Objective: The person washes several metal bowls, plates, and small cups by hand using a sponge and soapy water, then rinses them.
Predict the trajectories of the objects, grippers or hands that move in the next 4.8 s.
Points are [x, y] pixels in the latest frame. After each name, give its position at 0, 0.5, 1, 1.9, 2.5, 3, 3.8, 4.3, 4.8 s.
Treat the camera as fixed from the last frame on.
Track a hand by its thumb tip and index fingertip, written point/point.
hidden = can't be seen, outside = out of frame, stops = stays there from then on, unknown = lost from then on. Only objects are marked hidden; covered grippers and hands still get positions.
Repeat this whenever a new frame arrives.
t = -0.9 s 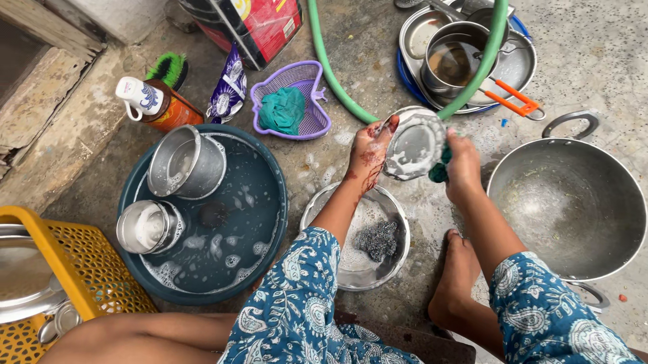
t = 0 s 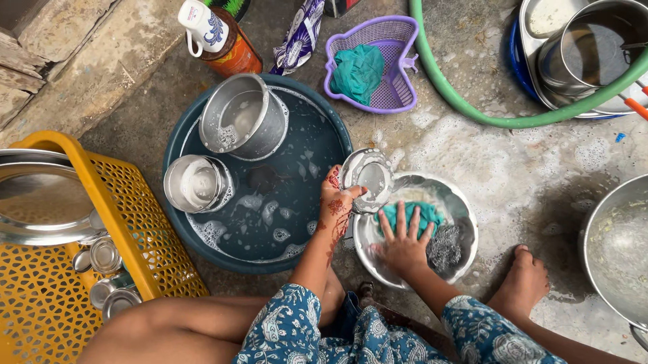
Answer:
small round steel dish: [368, 180] [369, 190] [368, 196] [382, 200] [397, 206] [413, 212] [409, 184] [398, 197] [374, 199]
teal scrubbing cloth: [413, 215] [393, 218] [417, 217] [435, 208] [406, 188] [445, 189] [436, 239] [406, 234] [437, 207]
left hand: [364, 189]/[359, 173] [362, 196]/[360, 182] [360, 199]/[359, 185] [365, 187]/[367, 185] [381, 183]/[403, 168] [401, 192]/[412, 186] [361, 187]/[387, 175] [368, 175]/[405, 175] [349, 191]/[374, 178]
right hand: [374, 243]/[386, 210] [397, 223]/[399, 210] [421, 209]/[423, 194] [428, 218]/[434, 178] [387, 185]/[414, 153] [430, 178]/[441, 176] [476, 199]/[452, 191] [376, 233]/[405, 217] [469, 180]/[442, 187]

